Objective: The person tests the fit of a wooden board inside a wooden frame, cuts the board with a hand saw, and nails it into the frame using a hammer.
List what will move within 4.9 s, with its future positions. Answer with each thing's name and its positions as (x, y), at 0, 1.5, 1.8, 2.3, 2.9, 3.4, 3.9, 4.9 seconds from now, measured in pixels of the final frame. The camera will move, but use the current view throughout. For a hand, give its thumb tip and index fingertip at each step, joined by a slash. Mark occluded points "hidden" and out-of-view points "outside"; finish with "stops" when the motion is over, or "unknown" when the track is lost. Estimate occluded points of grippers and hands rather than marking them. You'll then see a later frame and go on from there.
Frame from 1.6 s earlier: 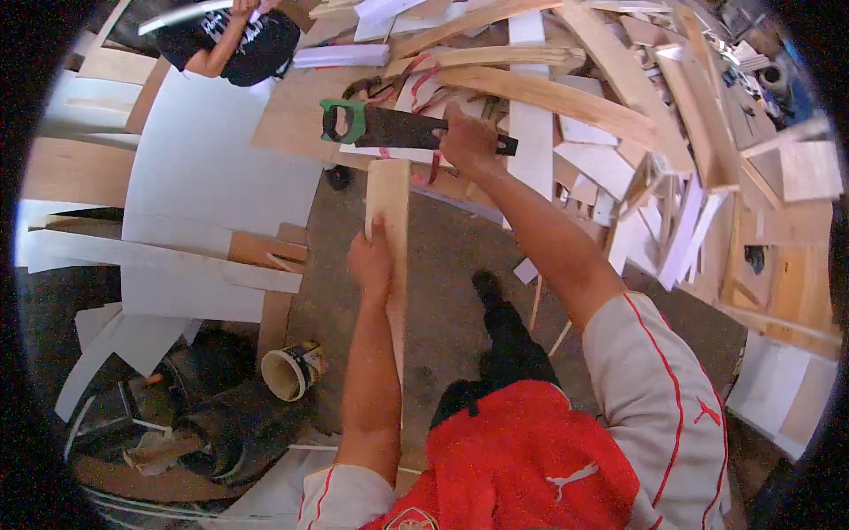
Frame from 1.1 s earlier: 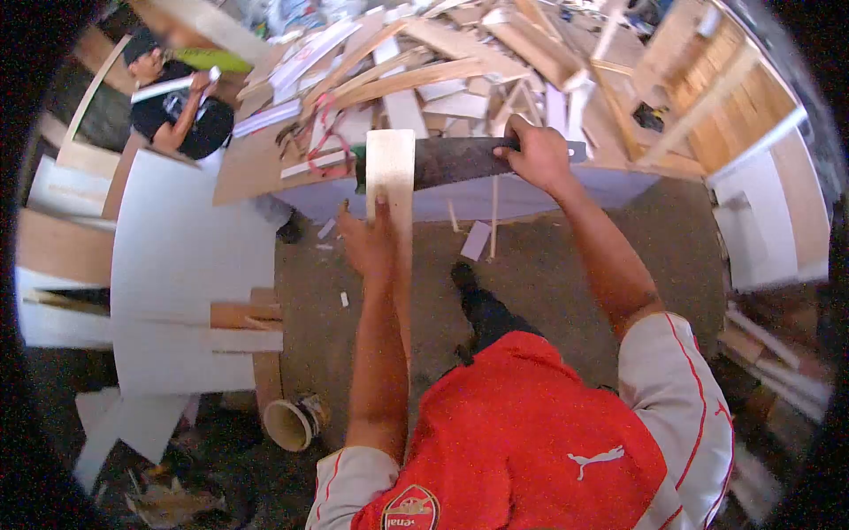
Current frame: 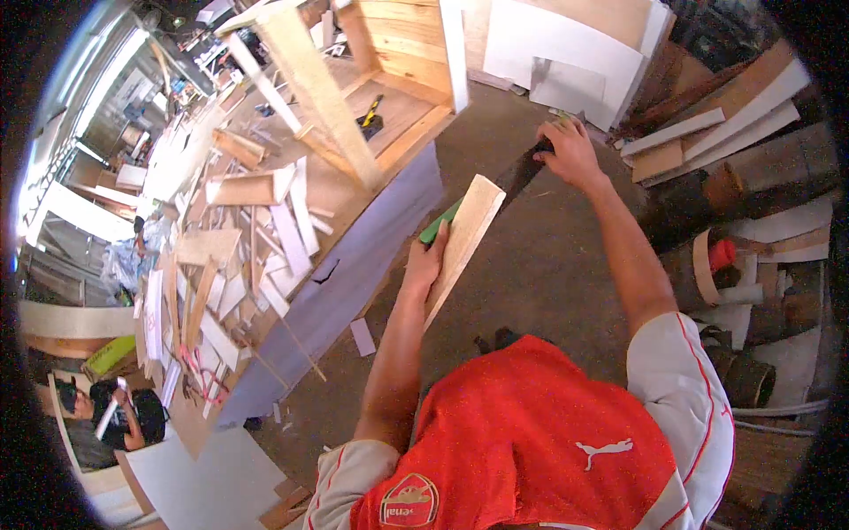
light wooden board: (460, 245) (541, 32) (513, 14) (438, 16) (401, 8) (360, 29) (330, 64) (315, 70)
hand saw with green handle: (511, 182) (547, 5) outside (459, 1) outside (341, 13) (314, 43) (307, 46)
left hand: (447, 222)/(442, 230) (532, 16)/(532, 29) (502, 1)/(501, 14) (423, 4)/(426, 17) (380, 2)/(380, 8) (342, 29)/(333, 30) (309, 67)/(305, 73) (296, 75)/(292, 83)
right hand: (539, 154)/(543, 133) (533, 34)/(531, 31) (504, 16)/(499, 16) (466, 7)/(464, 6) outside (350, 16)/(350, 16) (319, 43)/(318, 43) (314, 42)/(311, 44)

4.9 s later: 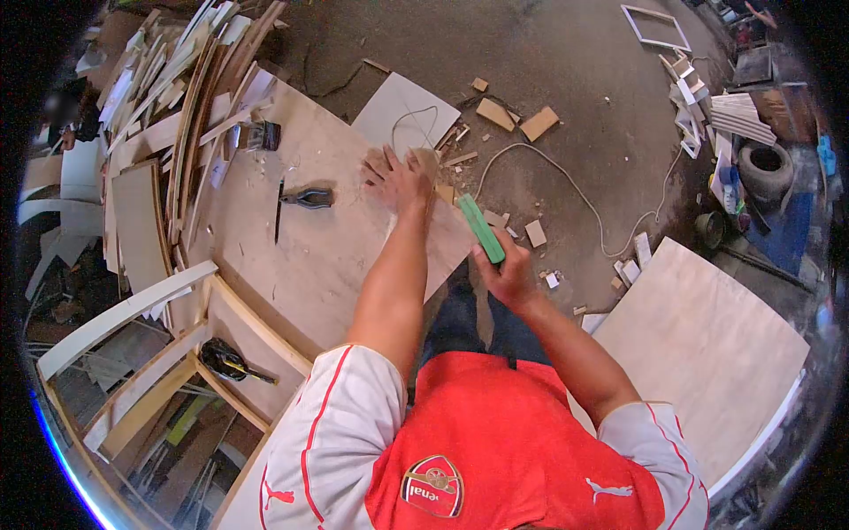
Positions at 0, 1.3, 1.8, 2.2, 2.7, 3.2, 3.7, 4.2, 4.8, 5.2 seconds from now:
hand saw with green handle: (471, 215) (447, 194) (433, 161) (440, 172) (426, 149) (445, 176) (434, 180) (454, 190) (449, 175) (440, 172)
left hand: (411, 153)/(385, 146) (407, 153)/(401, 157) stops
right hand: (475, 252)/(484, 229) (468, 246)/(478, 239) (456, 204)/(467, 209) (459, 216)/(469, 216) (449, 207)/(458, 204) (458, 211)/(466, 207) (440, 219)/(444, 210) (466, 228)/(471, 225) (461, 210)/(467, 206) (455, 214)/(457, 209)

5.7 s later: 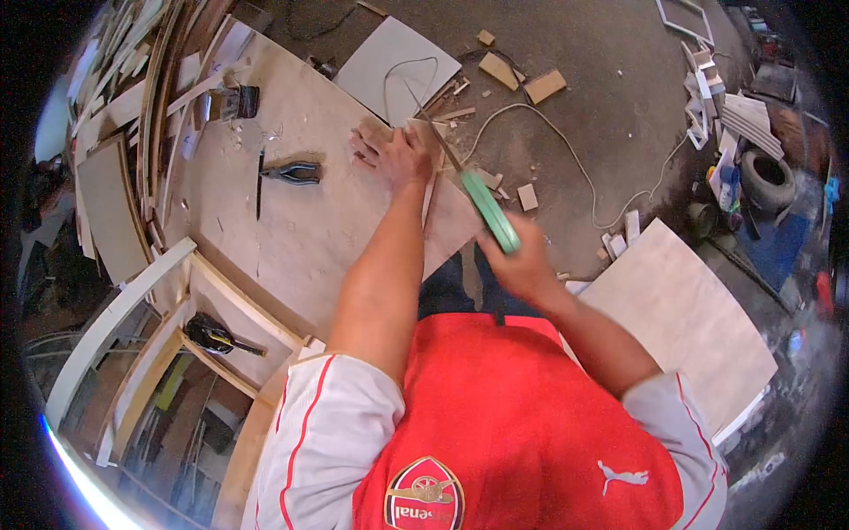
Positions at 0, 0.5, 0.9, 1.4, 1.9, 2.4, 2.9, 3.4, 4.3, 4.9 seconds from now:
light wooden board: (428, 199) (426, 199) (428, 199) (428, 195) (431, 191) (411, 200) (351, 294) (342, 355) (378, 440) (340, 453)
hand saw with green handle: (464, 172) (438, 169) (461, 165) (445, 164) (495, 184) (454, 182) (394, 208) (350, 216) (365, 237) (365, 237)
left hand: (408, 125)/(398, 126) (406, 128)/(396, 129) (408, 128)/(399, 131) (408, 130)/(400, 133) (411, 139)/(400, 139) (425, 205)/(383, 188) (345, 291)/(347, 272) (327, 359)/(347, 341) (367, 459)/(381, 439) (353, 474)/(343, 455)
right hand: (479, 222)/(484, 217) (458, 226)/(464, 224) (474, 229)/(476, 216) (459, 220)/(466, 216) (496, 232)/(501, 222) (463, 241)/(475, 238) (418, 294)/(424, 287) (376, 296)/(363, 282) (343, 397)/(346, 385) (315, 431)/(312, 426)

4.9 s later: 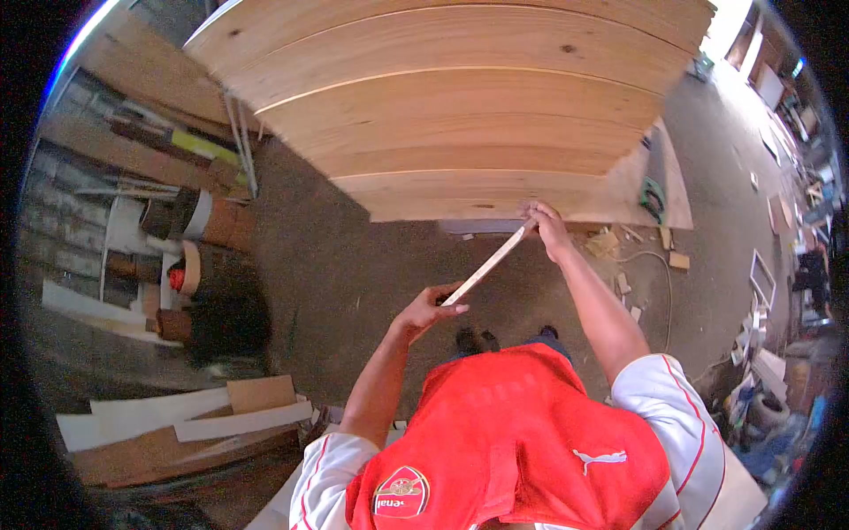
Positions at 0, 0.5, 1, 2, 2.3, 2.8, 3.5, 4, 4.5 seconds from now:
light wooden board: (478, 276) (309, 284) (250, 225) (327, 108) (369, 117) (401, 121) (426, 129) (426, 131) (419, 124)
left hand: (466, 310)/(462, 287) (324, 295)/(317, 268) (250, 238)/(245, 212) (315, 116)/(324, 93) (346, 116)/(359, 97) (382, 114)/(399, 100) (405, 117)/(423, 103) (406, 116)/(425, 104) (391, 117)/(405, 98)
right hand: (530, 209)/(523, 208) (353, 259)/(353, 226) (284, 227)/(273, 202) (330, 122)/(338, 99) (371, 131)/(385, 111) (402, 140)/(418, 129) (426, 141)/(438, 130) (426, 142)/(440, 129) (412, 127)/(435, 126)

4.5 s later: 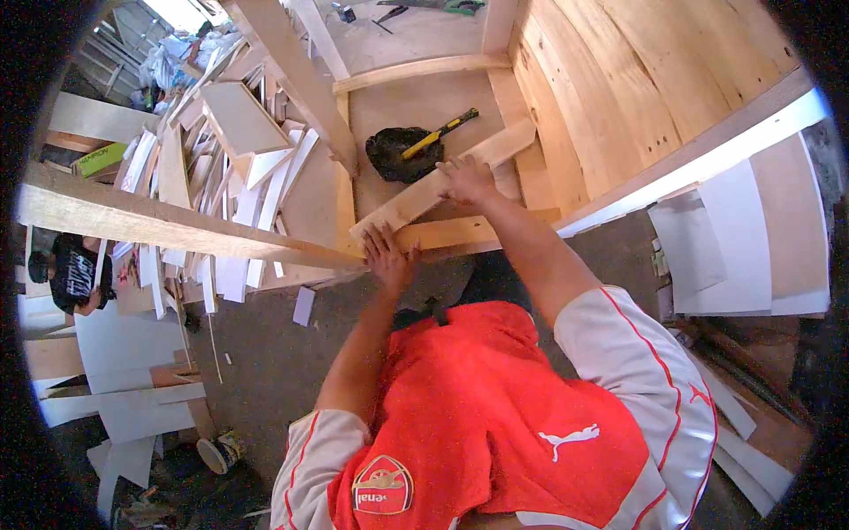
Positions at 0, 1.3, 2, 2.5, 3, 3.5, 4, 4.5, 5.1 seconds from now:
light wooden board: (438, 187) (441, 188) (456, 182) (452, 182) (457, 177) (456, 179) (457, 178) (458, 177) (455, 162)
left hand: (415, 243)/(382, 223) (410, 233)/(383, 209) (402, 232)/(387, 210) (406, 232)/(398, 208) stops
right hand: (442, 197)/(440, 165) (442, 207)/(441, 171) (443, 210)/(445, 171) (442, 209)/(452, 168) (438, 208)/(448, 173) (439, 207)/(447, 176) (441, 208)/(448, 177) (458, 186)/(491, 175) (469, 162)/(478, 159)

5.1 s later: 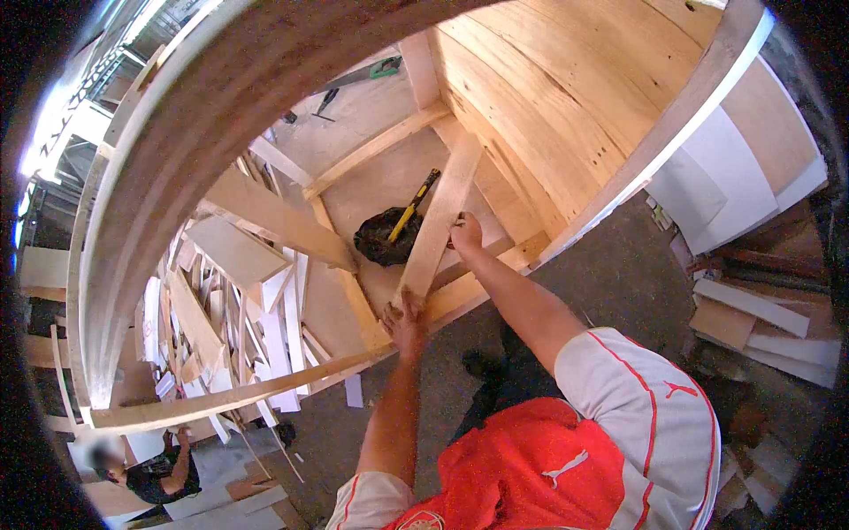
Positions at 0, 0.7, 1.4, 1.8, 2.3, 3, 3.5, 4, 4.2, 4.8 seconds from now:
light wooden board: (436, 228) (506, 275) (672, 159) (611, 67) (520, 12) (400, 25) (365, 37) (359, 64) stops
hand saw with green handle: (363, 73) (363, 73) (363, 73) (363, 73) (363, 73) (363, 73) (355, 61) (362, 33) (356, 35) (346, 36)
left hand: (422, 310)/(405, 291) (469, 217)/(464, 210) (676, 110)/(660, 112) (594, 27)/(596, 41) outside (358, 20)/(367, 35) (320, 40)/(329, 51) (339, 62)/(339, 75) (338, 64)/(338, 75) (335, 66)/(327, 80)
right hand: (448, 223)/(455, 215) (521, 303)/(523, 283) (671, 191)/(664, 176) (624, 94)/(615, 82) (534, 29)/(525, 23) (416, 50)/(400, 48) (382, 46)/(375, 46) (377, 24)/(372, 23) (374, 23)/(369, 23) (362, 22)/(359, 22)

